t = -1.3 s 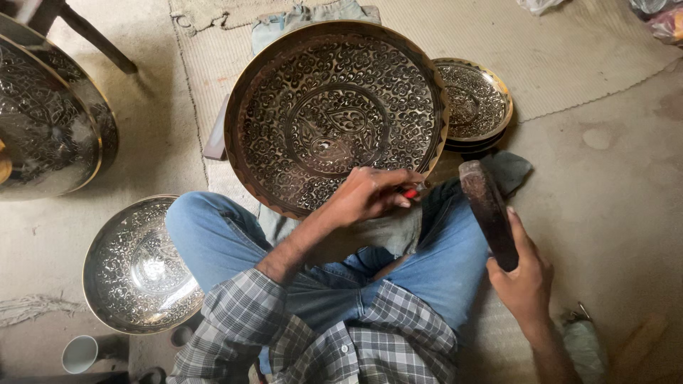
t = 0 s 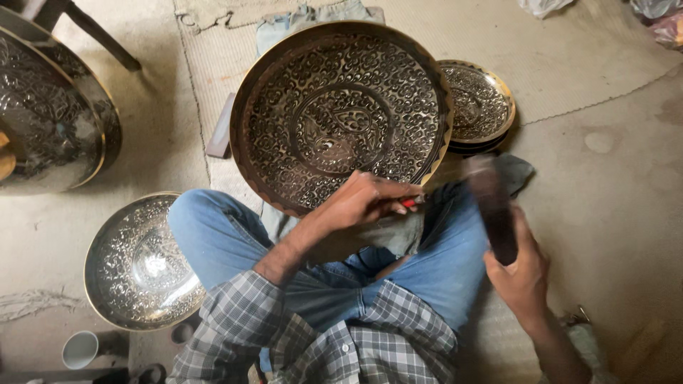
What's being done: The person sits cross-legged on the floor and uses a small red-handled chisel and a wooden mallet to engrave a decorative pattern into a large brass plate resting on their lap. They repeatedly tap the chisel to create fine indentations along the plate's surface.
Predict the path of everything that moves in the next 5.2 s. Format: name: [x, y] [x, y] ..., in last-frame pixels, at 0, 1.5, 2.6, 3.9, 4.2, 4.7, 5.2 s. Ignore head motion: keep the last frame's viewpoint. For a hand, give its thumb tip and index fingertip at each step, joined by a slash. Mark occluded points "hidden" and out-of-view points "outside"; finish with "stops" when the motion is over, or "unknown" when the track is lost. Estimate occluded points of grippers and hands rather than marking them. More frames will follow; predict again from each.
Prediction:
small red-handled chisel: [409, 203] [399, 193] [392, 190] hidden hidden [410, 189] [413, 190]
dark wooden mallet stick: [493, 211] [467, 194] [445, 192] [469, 198] [489, 201] [547, 225] [555, 231]
left hand: [386, 206]/[421, 187] [391, 204]/[406, 178] [380, 203]/[389, 180] outside outside/[307, 368] [408, 200]/[417, 173] [413, 199]/[423, 172]
right hand: [492, 247]/[515, 203] [478, 226]/[485, 173] [480, 222]/[468, 168] [441, 224]/[456, 212] [450, 230]/[468, 222] [479, 260]/[506, 235] [496, 262]/[543, 237]

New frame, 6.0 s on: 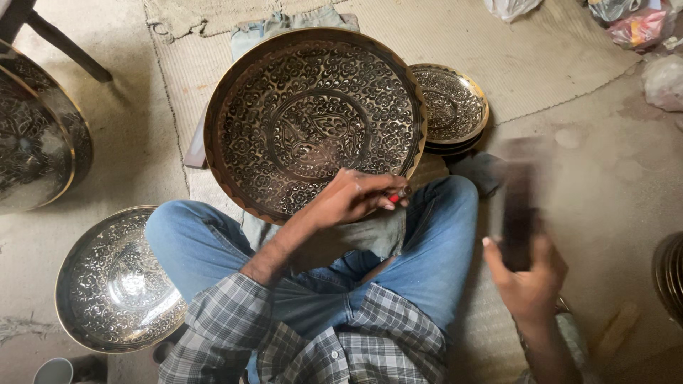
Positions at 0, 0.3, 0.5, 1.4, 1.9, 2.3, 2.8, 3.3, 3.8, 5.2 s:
small red-handled chisel: [394, 197] [397, 201] [397, 202] [391, 197] [387, 192] [383, 189] [380, 188] [357, 185] [209, 199] [372, 210]
dark wooden mallet stick: [520, 208] [453, 213] [466, 208] [454, 200] [443, 185] [431, 180] [430, 166] [431, 179] [500, 155] [503, 230]
left hand: [385, 202]/[405, 179] [387, 207]/[407, 186] [385, 208]/[405, 189] [386, 206]/[397, 184] [381, 203]/[391, 174] [375, 202]/[383, 171] [361, 206]/[379, 171] [352, 198]/[354, 169] [232, 211]/[212, 191] [360, 218]/[387, 197]
right hand: [490, 242]/[512, 221] [478, 244]/[479, 206] [481, 244]/[481, 207] [484, 233]/[478, 185] [472, 219]/[465, 166] [467, 205]/[451, 151] [460, 200]/[448, 143] [461, 214]/[455, 163] [446, 187]/[464, 175] [452, 259]/[479, 243]

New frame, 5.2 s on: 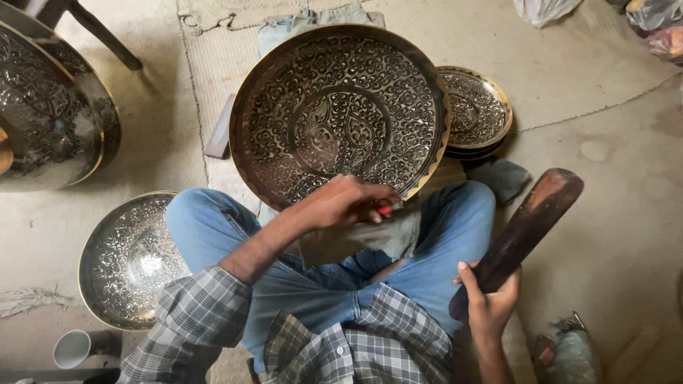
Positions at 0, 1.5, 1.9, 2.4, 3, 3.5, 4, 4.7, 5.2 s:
small red-handled chisel: [385, 210] [381, 224] [378, 217] [378, 214] [377, 204] [374, 205] [382, 199] [391, 216] [390, 220]
dark wooden mallet stick: [518, 240] [448, 245] [456, 240] [428, 236] [451, 211] [443, 214] [453, 222] [503, 250] [440, 246]
left hand: [372, 217]/[401, 198] [359, 222]/[395, 216] [358, 221]/[394, 209] [365, 219]/[390, 202] [363, 215]/[381, 193] [361, 212]/[377, 191] [375, 208]/[387, 189] [383, 217]/[406, 207] [373, 218]/[403, 211]
right hand: [462, 265]/[492, 251] [439, 280]/[454, 247] [440, 280]/[465, 241] [441, 273]/[455, 227] [441, 259]/[454, 209] [442, 253]/[449, 205] [431, 259]/[465, 220] [463, 273]/[515, 249] [462, 274]/[472, 252]

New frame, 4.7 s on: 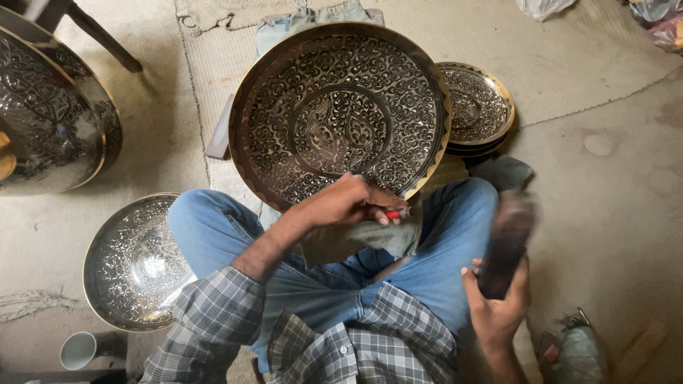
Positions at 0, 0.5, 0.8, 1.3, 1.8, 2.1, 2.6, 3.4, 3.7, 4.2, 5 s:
small red-handled chisel: [393, 214] [391, 218] [388, 217] [390, 214] [389, 214] [385, 210] [384, 203] [399, 203] [401, 208] [399, 213] [396, 210]
dark wooden mallet stick: [506, 246] [443, 243] [451, 244] [499, 246] [446, 233] [445, 224] [458, 199] [495, 220] [532, 233] [462, 234] [475, 221]
left hand: [385, 215]/[408, 205] [374, 217]/[405, 209] [363, 217]/[402, 209] [373, 218]/[405, 204] [365, 217]/[399, 201] [370, 215]/[397, 197] [375, 211]/[387, 186] [397, 213]/[408, 189] [390, 214]/[413, 194] [384, 215]/[410, 205] [381, 213]/[409, 197]
right hand: [466, 271]/[518, 245] [465, 272]/[475, 249] [457, 275]/[476, 240] [470, 268]/[497, 246] [451, 263]/[465, 223] [450, 260]/[464, 214] [452, 246]/[460, 191] [450, 252]/[472, 241] [474, 261]/[504, 247] [482, 263]/[487, 242] [471, 263]/[493, 217]

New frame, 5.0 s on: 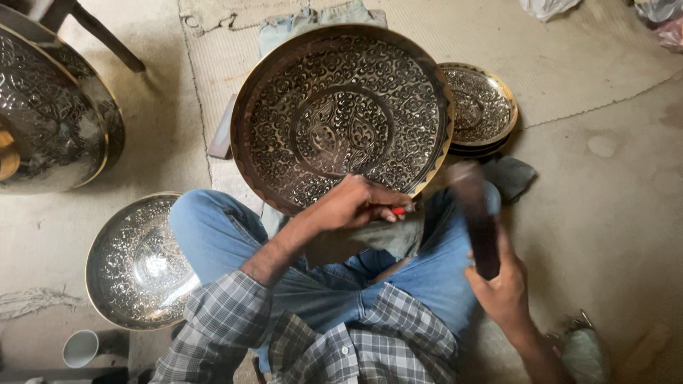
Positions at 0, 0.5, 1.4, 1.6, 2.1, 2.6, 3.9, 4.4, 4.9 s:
small red-handled chisel: [398, 210] [397, 206] [390, 195] [388, 195] [412, 196] [411, 204] [405, 204] [400, 197] [398, 192]
dark wooden mallet stick: [477, 222] [464, 213] [445, 197] [465, 175] [517, 209] [559, 228] [472, 215] [485, 184] [446, 190]
left hand: [382, 213]/[411, 197] [378, 213]/[404, 194] [375, 208]/[387, 185] [382, 204]/[390, 180] [411, 207]/[418, 182] [399, 211]/[420, 190] [397, 211]/[416, 191] [395, 207]/[403, 182] [388, 201]/[395, 183]
right hand: [473, 264]/[496, 218] [475, 250]/[479, 201] [467, 230]/[463, 179] [461, 232]/[463, 182] [478, 240]/[516, 202] [506, 247]/[559, 222] [488, 253]/[500, 200] [480, 234]/[494, 178] [479, 218]/[468, 168]

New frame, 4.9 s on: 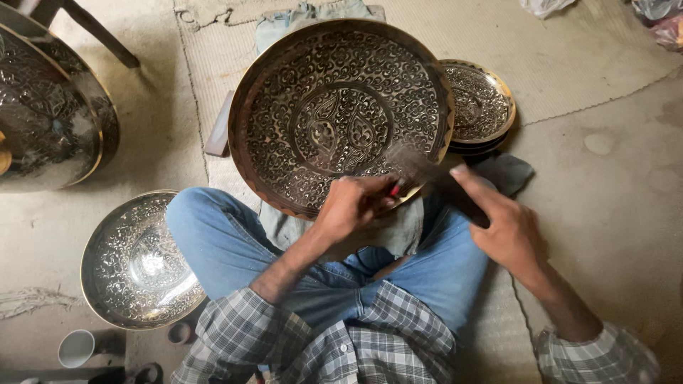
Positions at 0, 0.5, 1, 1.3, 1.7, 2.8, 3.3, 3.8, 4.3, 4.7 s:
small red-handled chisel: [396, 190] [391, 190] [395, 183] [415, 197] [414, 201] [411, 204] [410, 204] [406, 197] [401, 193] [398, 192]
dark wooden mallet stick: [444, 188] [441, 187] [500, 209] [499, 219] [566, 236] [497, 214] [467, 219] [475, 201] [486, 173] [455, 180]
left hand: [386, 199]/[393, 180] [383, 201]/[391, 176] [392, 192]/[395, 172] [412, 207]/[421, 183] [404, 207]/[424, 187] [401, 210]/[422, 193] [399, 210]/[418, 191] [401, 207]/[412, 181] [394, 203]/[406, 179] [388, 203]/[400, 179]
right hand: [476, 216]/[466, 166] [471, 220]/[469, 162] [460, 233]/[484, 211] [464, 256]/[486, 243] [503, 259]/[555, 237] [495, 252]/[517, 207] [496, 251]/[501, 203] [488, 239]/[495, 184] [482, 222]/[496, 167] [479, 216]/[477, 159]

